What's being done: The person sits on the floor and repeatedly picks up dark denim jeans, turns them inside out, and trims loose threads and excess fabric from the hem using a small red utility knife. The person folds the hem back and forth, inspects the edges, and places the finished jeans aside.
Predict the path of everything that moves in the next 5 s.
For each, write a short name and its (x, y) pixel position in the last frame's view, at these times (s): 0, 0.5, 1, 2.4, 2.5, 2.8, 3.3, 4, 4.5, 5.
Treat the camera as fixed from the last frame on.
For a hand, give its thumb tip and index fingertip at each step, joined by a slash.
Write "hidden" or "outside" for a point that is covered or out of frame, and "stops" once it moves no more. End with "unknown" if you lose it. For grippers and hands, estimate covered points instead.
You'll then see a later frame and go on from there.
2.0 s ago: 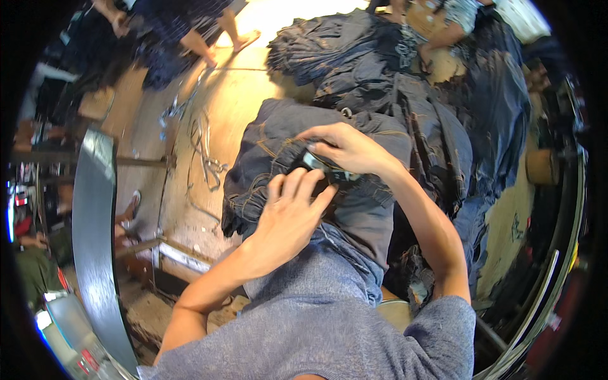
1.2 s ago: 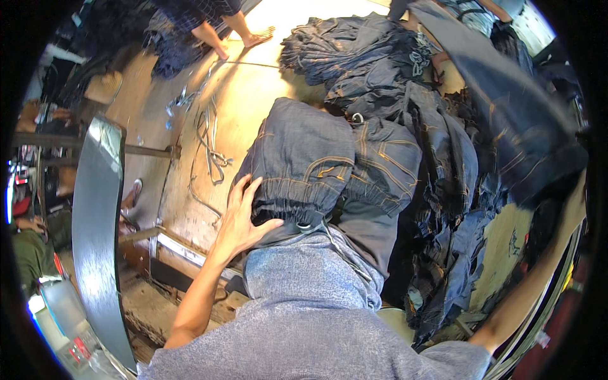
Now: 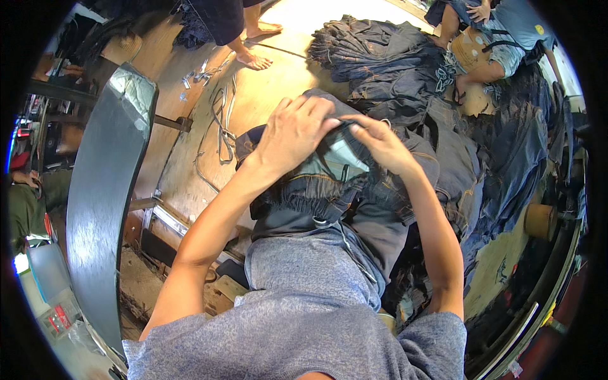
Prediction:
dark denim jeans: (313, 166) (302, 152) (308, 150) (507, 292) (503, 295) (450, 296) stops
dark denim jeans: hidden hidden hidden (321, 151) (322, 151) (325, 156) (341, 144) (419, 53) (495, 166) (477, 176)
dark denim jeans: (435, 173) (435, 173) (435, 173) (435, 173) (435, 173) (435, 173) (435, 173) (435, 173) (389, 165) (390, 166)
left hand: (334, 127)/(327, 114) (365, 209)/(372, 180) (359, 207)/(370, 181) (284, 179)/(289, 165) (286, 170)/(290, 160) (332, 120)/(327, 116) (372, 102)/(355, 100) (364, 169)/(372, 143) (369, 178)/(393, 160) (367, 179)/(382, 143)

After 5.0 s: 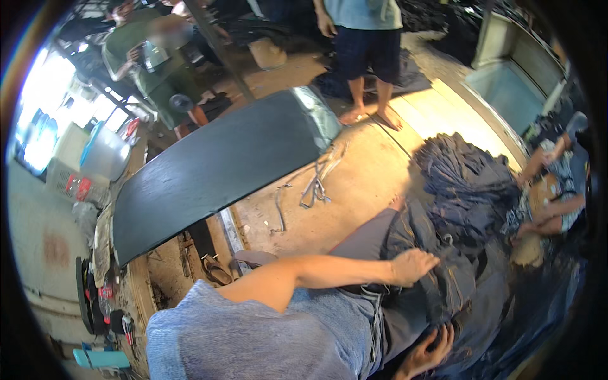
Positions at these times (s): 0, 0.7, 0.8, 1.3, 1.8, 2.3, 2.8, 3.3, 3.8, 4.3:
dark denim jeans: (499, 311) (476, 317) (476, 317) (476, 317) (476, 317) (476, 317) (476, 317) (476, 317) (476, 317) hidden
dark denim jeans: (437, 275) (446, 139) (448, 131) (375, 229) (366, 234) (371, 222) (391, 246) (452, 229) (561, 297) (493, 292)
dark denim jeans: hidden hidden hidden hidden hidden hidden hidden (403, 259) (372, 254) (381, 244)
gray fabric tie strip: hidden (494, 252) (494, 252) (460, 233) (422, 229) hidden hidden hidden (404, 257) (404, 257)
left hand: (414, 279)/(440, 254) (437, 92)/(436, 97) (427, 78)/(431, 85) (354, 237)/(360, 244) (304, 238)/(294, 236) (355, 222)/(359, 216) (420, 242)/(426, 226) (427, 224)/(443, 194) (320, 248)/(348, 229) (379, 218)/(387, 213)
right hand: (436, 330)/(445, 326) (404, 291)/(421, 285) (404, 287)/(422, 280) (442, 255)/(447, 245) (410, 243)/(411, 237) (386, 235)/(398, 221) (432, 254)/(430, 243) (498, 227)/(499, 221) unknown

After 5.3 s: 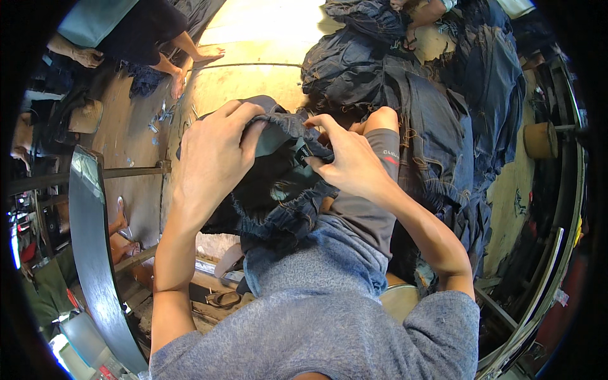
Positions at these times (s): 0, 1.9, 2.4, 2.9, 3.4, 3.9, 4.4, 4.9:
dark denim jeans: (275, 171) (419, 133) stops
dark denim jeans: hidden (259, 178) (247, 173) (254, 176) (258, 176) (260, 172) (282, 101) (377, 169)
dark denim jeans: hidden hidden hidden hidden hidden hidden (280, 207) (277, 185)
left hand: (256, 125)/(256, 114) (236, 231)/(237, 189) (262, 229)/(248, 190) (292, 230)/(316, 209) (288, 231)/(301, 200) (291, 225)/(289, 199) (282, 217)/(280, 205) (237, 226)/(239, 195)
right hand: (312, 161)/(310, 123) (410, 189)/(414, 171) (278, 192)/(274, 188) (297, 161)/(288, 164) (302, 150)/(293, 154) (298, 143)/(286, 148) (312, 42)/(314, 37) unknown

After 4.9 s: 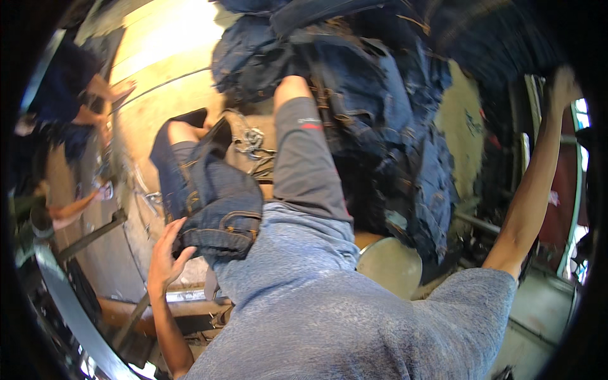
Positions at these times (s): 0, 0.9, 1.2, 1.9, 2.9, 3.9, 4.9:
dark denim jeans: (294, 138) (425, 187) (424, 181) stops
dark denim jeans: (214, 195) (216, 189) (216, 186) (204, 177) (209, 180) (203, 122) (351, 86)
left hand: (194, 250)/(183, 219) (188, 208)/(189, 195) (206, 186)/(203, 176) (223, 180)/(221, 159) (162, 179)/(147, 160) (122, 166)/(119, 161) (187, 155)/(171, 146)

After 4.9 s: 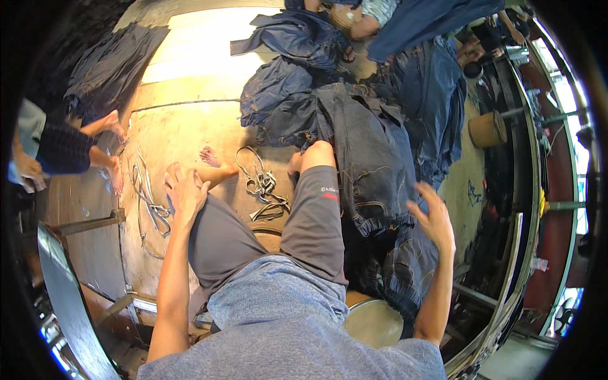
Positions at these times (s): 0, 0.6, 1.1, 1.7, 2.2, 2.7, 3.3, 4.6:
tied bundle of denim jeans: (275, 87) (275, 87) (271, 78) (274, 84) (286, 77) (322, 105) (246, 216) (231, 211)
left hand: (205, 185)/(192, 171) (203, 185)/(191, 173) (258, 134)/(249, 122) (267, 118)/(258, 115) (279, 117)/(272, 112) (170, 101)/(162, 87) (154, 177)/(164, 178) (217, 194)/(197, 170)
right hand: (407, 208)/(419, 183) (366, 183)/(373, 174) (313, 191)/(324, 162) (320, 192)/(333, 164) (316, 181)/(330, 157) (289, 206)/(298, 181) (315, 211)/(304, 202) (165, 146)/(150, 138)

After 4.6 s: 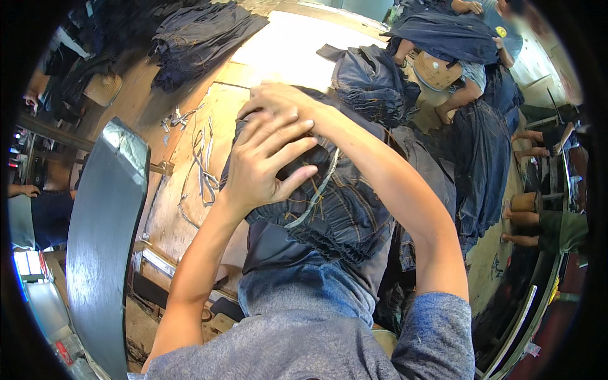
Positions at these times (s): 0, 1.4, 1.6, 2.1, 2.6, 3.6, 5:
tied bundle of denim jeans: (323, 185) (333, 194) (342, 180) (281, 165) (282, 173) (286, 193) (270, 190)
red utility knife: hidden hidden hidden hidden (460, 244) (330, 164) (346, 145)
left hand: (307, 170)/(298, 144) (318, 135)/(313, 130) (321, 141)/(317, 139) (297, 148)/(298, 145) (315, 149)/(305, 140) (295, 184)/(298, 194) (325, 242)/(320, 238)
right hand: (260, 116)/(248, 105) outside outside outside (454, 238)/(464, 231) (324, 180)/(332, 159) (332, 152)/(347, 121)

